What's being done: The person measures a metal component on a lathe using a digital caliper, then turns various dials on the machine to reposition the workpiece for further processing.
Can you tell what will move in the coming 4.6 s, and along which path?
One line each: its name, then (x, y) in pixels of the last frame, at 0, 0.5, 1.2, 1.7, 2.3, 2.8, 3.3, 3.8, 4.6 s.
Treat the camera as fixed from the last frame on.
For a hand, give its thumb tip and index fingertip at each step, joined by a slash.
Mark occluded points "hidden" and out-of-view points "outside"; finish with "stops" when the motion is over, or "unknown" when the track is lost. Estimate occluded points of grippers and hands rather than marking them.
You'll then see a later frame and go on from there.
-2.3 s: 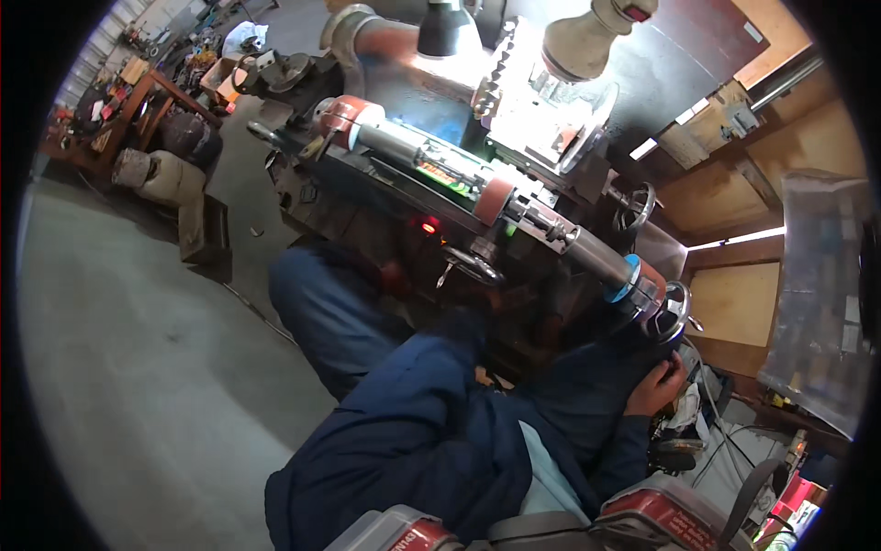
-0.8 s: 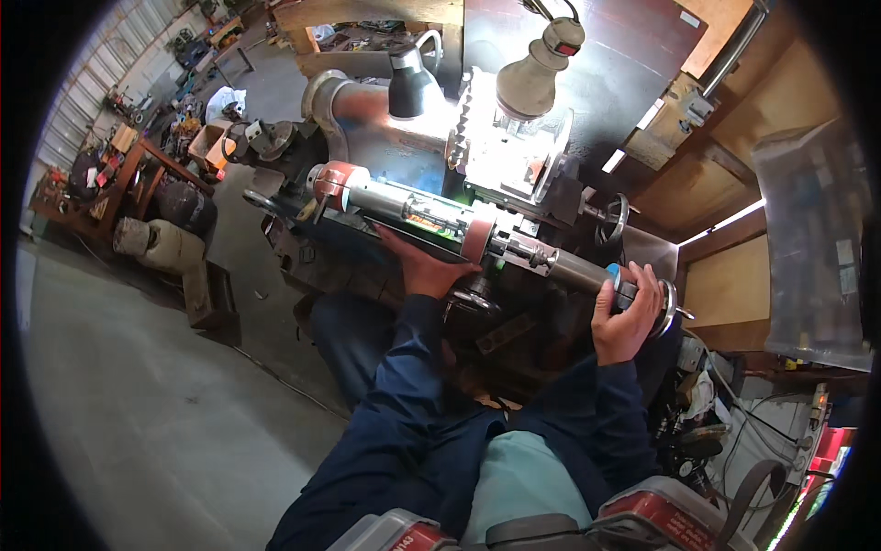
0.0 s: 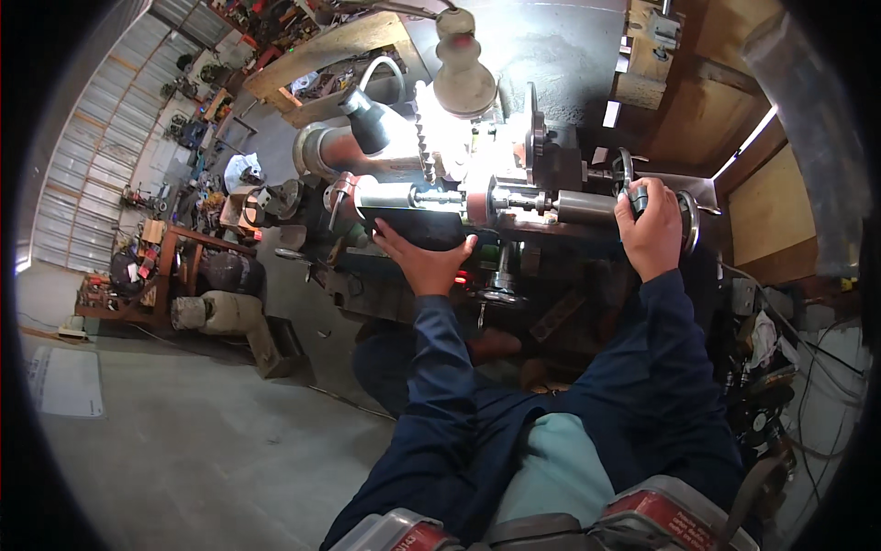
dark rectangular plate: (417, 227) (400, 214) (381, 204) (384, 202) (387, 199) (384, 198) (383, 197) (386, 224) (335, 317)
left hand: (468, 240)/(374, 227) (453, 235)/(356, 210) (437, 230)/(336, 201) unknown

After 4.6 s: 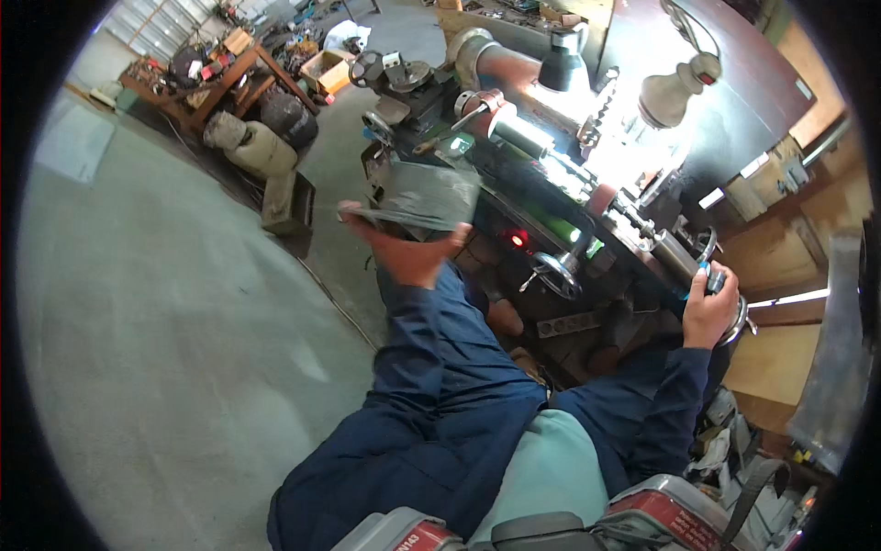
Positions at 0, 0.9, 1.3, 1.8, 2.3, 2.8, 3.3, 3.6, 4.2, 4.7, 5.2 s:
dark rectangular plate: (420, 200) (419, 231) (414, 228) hidden hidden hidden hidden hidden hidden hidden hidden
white rag: (714, 452) (714, 452) (714, 452) (714, 452) (714, 452) (714, 452) (718, 453) (635, 346) (529, 190) (537, 301) (699, 424)
left hand: (461, 224)/(345, 208) (444, 248)/(400, 222) (435, 238)/(403, 218) (402, 263)/(381, 269) (418, 221)/(399, 214) (427, 199)/(409, 197) (618, 361)/(627, 349) (647, 341)/(648, 327) (553, 190)/(539, 183) (571, 288)/(564, 285) (612, 364)/(618, 350)
right hand: (703, 273)/(716, 267) (695, 313)/(711, 313) (695, 312)/(711, 312) (672, 313)/(705, 303) (652, 401)/(693, 404) (687, 422)/(710, 426) (730, 465)/(733, 460) (682, 395)/(690, 374) (685, 381)/(692, 365) (620, 388)/(642, 359) (728, 438)/(729, 442)

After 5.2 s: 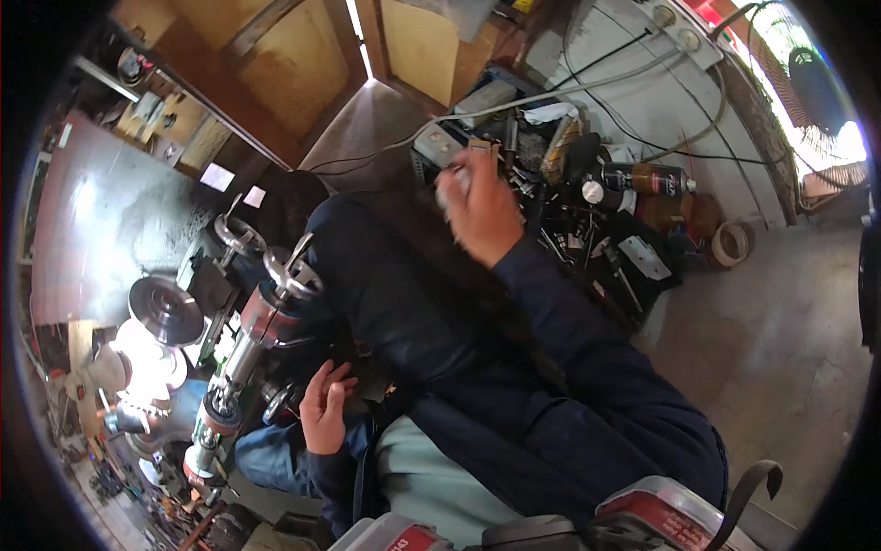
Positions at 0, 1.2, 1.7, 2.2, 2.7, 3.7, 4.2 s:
white rag: (453, 186) (495, 126) hidden hidden hidden hidden hidden
thin metal rod tool: hidden hidden (263, 407) (215, 437) (216, 433) (230, 426) (264, 439)
chrome handwheel with crank handle: (293, 273) (293, 273) (293, 273) (306, 248) (298, 263) (305, 260) (307, 261)
left hand: (336, 386)/(333, 360) (364, 372)/(359, 370) (264, 403)/(270, 387) (213, 440)/(210, 432) (211, 424)/(212, 423) (230, 426)/(234, 423) (244, 431)/(245, 429)
right hand: (442, 180)/(459, 165) (599, 226)/(604, 239) (310, 384)/(310, 373) (280, 251)/(276, 232) (284, 269)/(265, 243) (295, 276)/(279, 244) (293, 266)/(288, 235)

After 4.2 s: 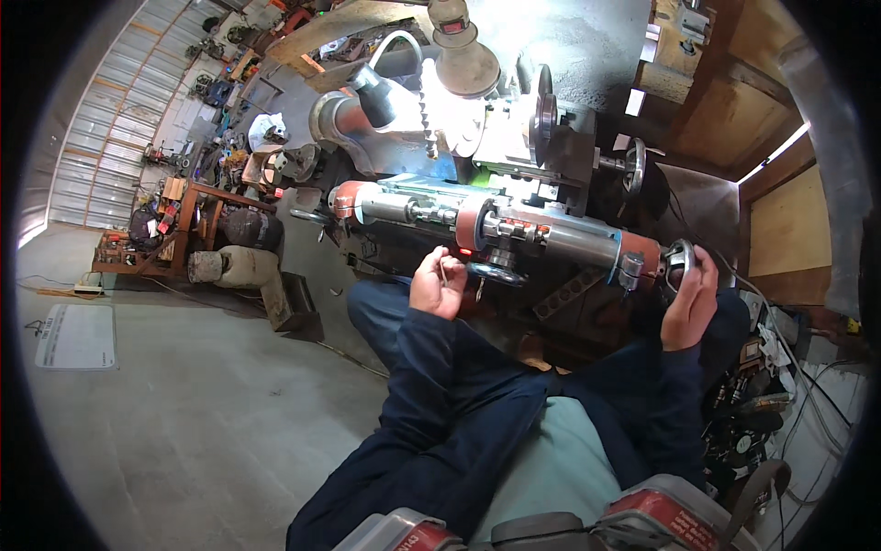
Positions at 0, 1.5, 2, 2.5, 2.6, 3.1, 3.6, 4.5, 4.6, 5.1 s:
thin metal rod tool: (443, 271) (447, 220) (476, 251) (485, 245) (487, 234) (491, 231) (490, 233) (486, 257) (483, 240) (487, 228)
left hand: (438, 245)/(442, 246) (450, 220)/(448, 216) (443, 236)/(450, 241) (484, 248)/(484, 244) (488, 242)/(486, 236) (490, 240)/(489, 232) (492, 240)/(487, 236) (474, 259)/(476, 260) (484, 245)/(478, 241) (490, 232)/(486, 231)
right hand: (694, 276)/(701, 249) (684, 254)/(687, 233) (671, 292)/(696, 273) (684, 253)/(689, 226) (683, 256)/(690, 226) (682, 264)/(690, 229) (681, 267)/(690, 230) (663, 297)/(693, 277) (659, 296)/(684, 280) (659, 294)/(683, 276)

